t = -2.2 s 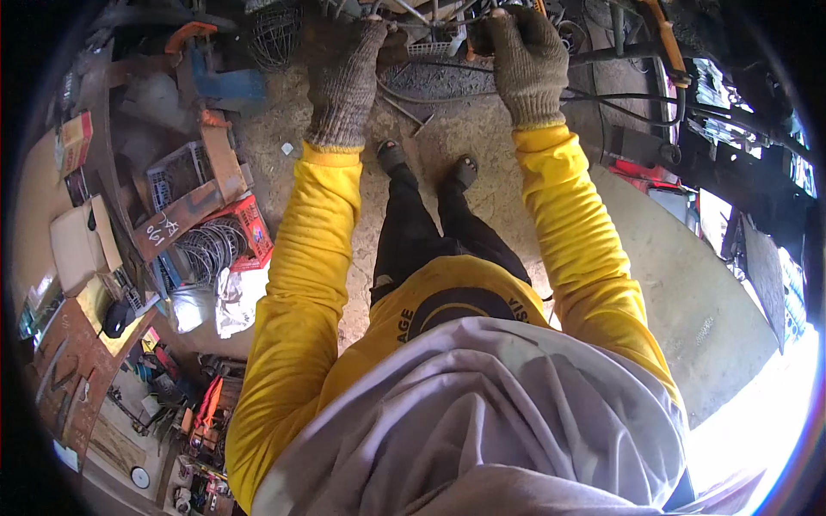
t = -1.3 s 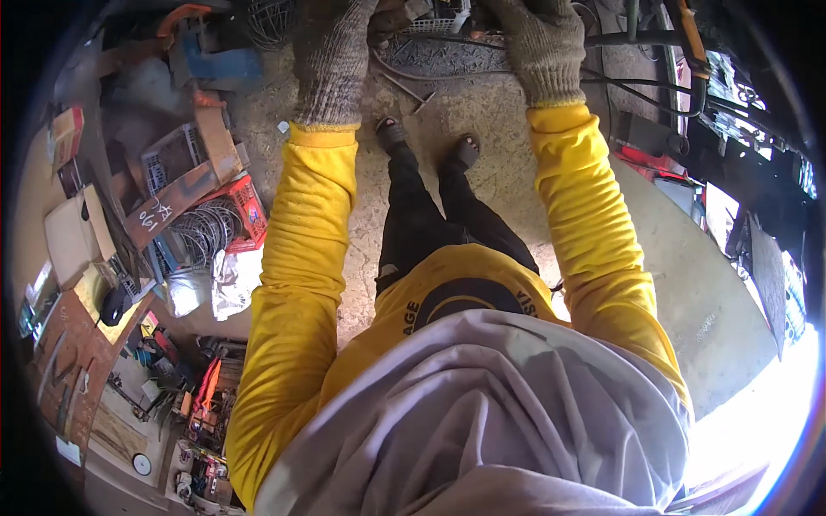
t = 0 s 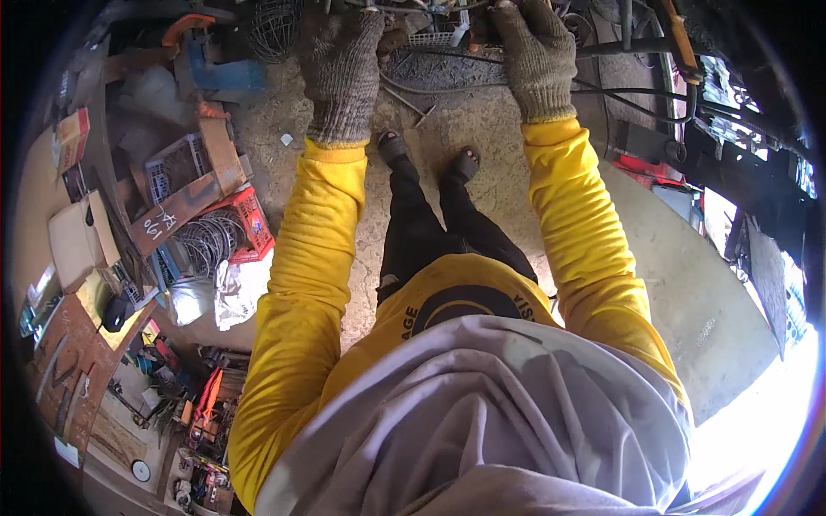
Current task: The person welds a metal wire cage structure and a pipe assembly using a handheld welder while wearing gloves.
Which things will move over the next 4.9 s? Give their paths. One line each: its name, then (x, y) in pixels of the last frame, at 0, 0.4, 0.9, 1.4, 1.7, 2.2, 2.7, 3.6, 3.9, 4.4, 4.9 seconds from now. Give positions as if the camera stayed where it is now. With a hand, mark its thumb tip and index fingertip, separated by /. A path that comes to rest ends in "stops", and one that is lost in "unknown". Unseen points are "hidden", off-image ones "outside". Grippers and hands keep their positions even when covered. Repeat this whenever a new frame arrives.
metal wire cage: (432, 4) outside outside outside outside outside outside outside outside outside outside
left hand: (367, 19)/(362, 14) (378, 14)/(375, 10) (376, 22)/(369, 3) (379, 21)/(370, 3) (380, 24)/(370, 9) (376, 23)/(364, 9) (368, 24)/(346, 24) (369, 32)/(347, 30) (353, 26)/(356, 10) (362, 22)/(356, 7) (388, 26)/(366, 10)
right hand: (505, 5)/outside (500, 5)/outside (498, 10)/(492, 8) (498, 12)/(492, 6) (497, 12)/(492, 4) (499, 9)/(491, 3) (498, 11)/(489, 10) (664, 81)/(660, 66) (752, 125)/(753, 134) (733, 85)/(733, 103) (786, 173)/(785, 172)

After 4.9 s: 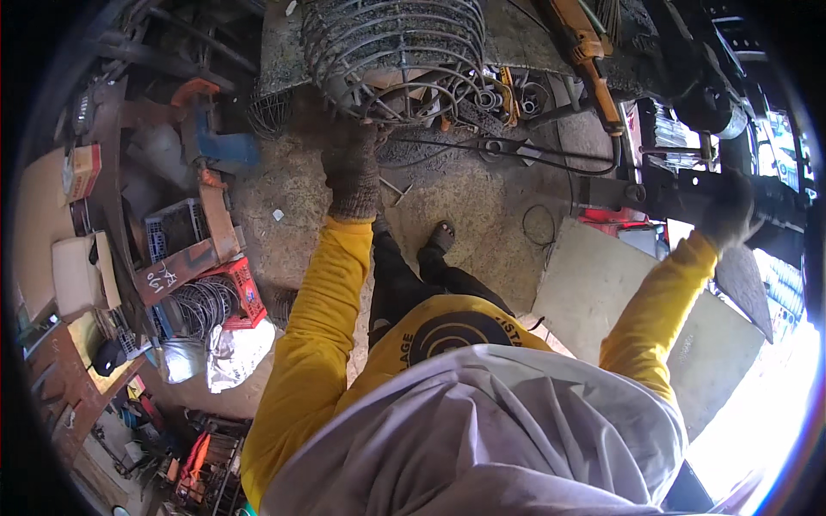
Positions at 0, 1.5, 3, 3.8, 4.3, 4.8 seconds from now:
handheld welding electrode holder: (738, 174) (580, 148) (571, 140) (572, 134) stops
left hand: (369, 125)/(352, 109) (372, 116)/(372, 114) (363, 119)/(359, 115) (367, 116)/(371, 107) stops
right hand: (722, 173)/(721, 172) (548, 197)/(560, 174) (538, 190)/(554, 167) (543, 187)/(553, 171) (540, 188)/(560, 161) (554, 190)/(560, 165)

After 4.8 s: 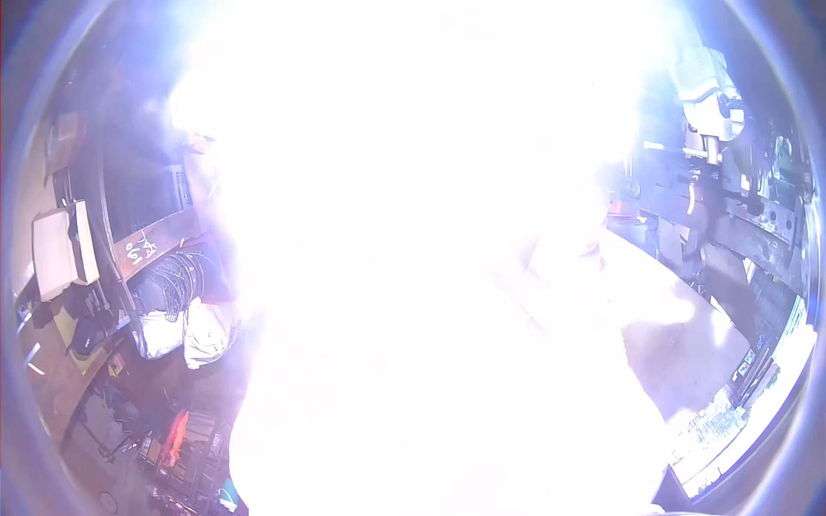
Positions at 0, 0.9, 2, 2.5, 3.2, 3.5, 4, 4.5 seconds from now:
right hand: (568, 175)/(576, 150) (552, 169)/(567, 145) (564, 169)/(582, 149) (558, 165)/(575, 141) (552, 162)/(566, 144) (565, 159)/(570, 143) (565, 165)/(582, 142) (551, 162)/(569, 137)

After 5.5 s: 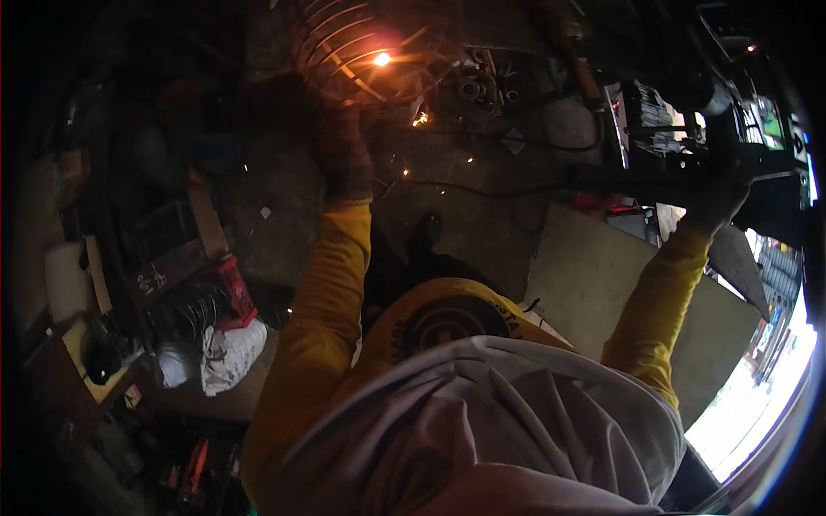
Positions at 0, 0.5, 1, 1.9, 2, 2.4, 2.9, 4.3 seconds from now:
metal wire cage: (374, 45) (354, 35) (362, 55) (373, 65) (376, 67) (379, 73) stops
handheld welding electrode holder: (755, 168) (737, 117) (717, 118) (698, 123) stops
left hand: (348, 112)/(341, 101) (348, 125)/(334, 110) (332, 114)/(328, 108) (342, 107)/(336, 95) (341, 109)/(334, 99) (342, 107)/(340, 100) (352, 112)/(337, 101) (357, 107)/(312, 88)
right hand: (720, 152)/(716, 141) (724, 109)/(731, 121) (703, 106)/(708, 126) (443, 100)/(436, 86) (431, 96)/(420, 79) (440, 91)/(417, 84) (439, 89)/(416, 85) (448, 89)/(465, 61)

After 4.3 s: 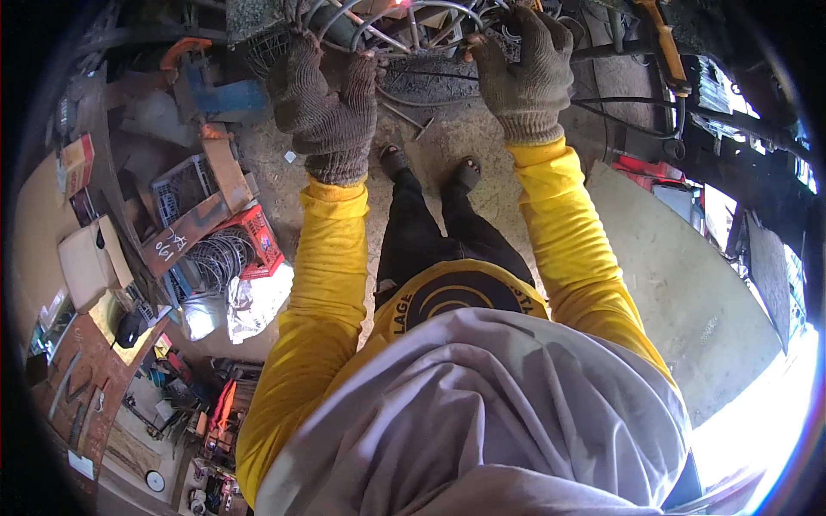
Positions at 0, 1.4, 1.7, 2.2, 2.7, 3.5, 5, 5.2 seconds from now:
metal wire cage: (400, 15) (404, 17) (406, 10) (391, 8) outside (396, 6) outside outside
left hand: (373, 53)/(313, 34) (369, 69)/(368, 53) (406, 64)/(385, 51) (410, 67)/(385, 54) (394, 56)/(351, 45) (370, 46)/(305, 38) (357, 27)/(387, 19) (348, 40)/(369, 24)
right hand: (494, 33)/(518, 1) (425, 57)/(457, 34) (426, 57)/(475, 33) (437, 64)/(474, 29) (446, 56)/(480, 25) (506, 30)/(457, 12) (496, 9)/(461, 6) (469, 11)/(433, 10)

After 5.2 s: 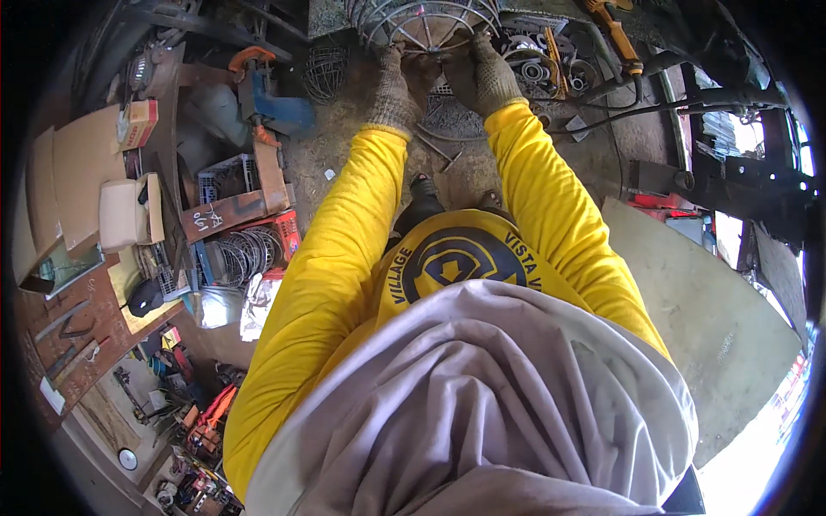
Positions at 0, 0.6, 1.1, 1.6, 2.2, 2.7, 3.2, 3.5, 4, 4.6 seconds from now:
metal wire cage: (426, 18) (440, 19) outside stops
left hand: (403, 54)/(419, 46) (430, 81)/(434, 58) (373, 279)/(369, 281) (388, 183)/(382, 182) (308, 252)/(306, 249) (321, 195)/(322, 192) (290, 119)/(289, 123) outside outside outside
right hand: (484, 33)/(460, 30) (499, 40)/(471, 37) (558, 215)/(553, 220) (540, 189)/(535, 194) (503, 224)/(498, 234) (464, 182)/(470, 187) (460, 139)/(457, 147) (454, 211)/(453, 217) (374, 227)/(368, 227) (309, 166)/(305, 176)

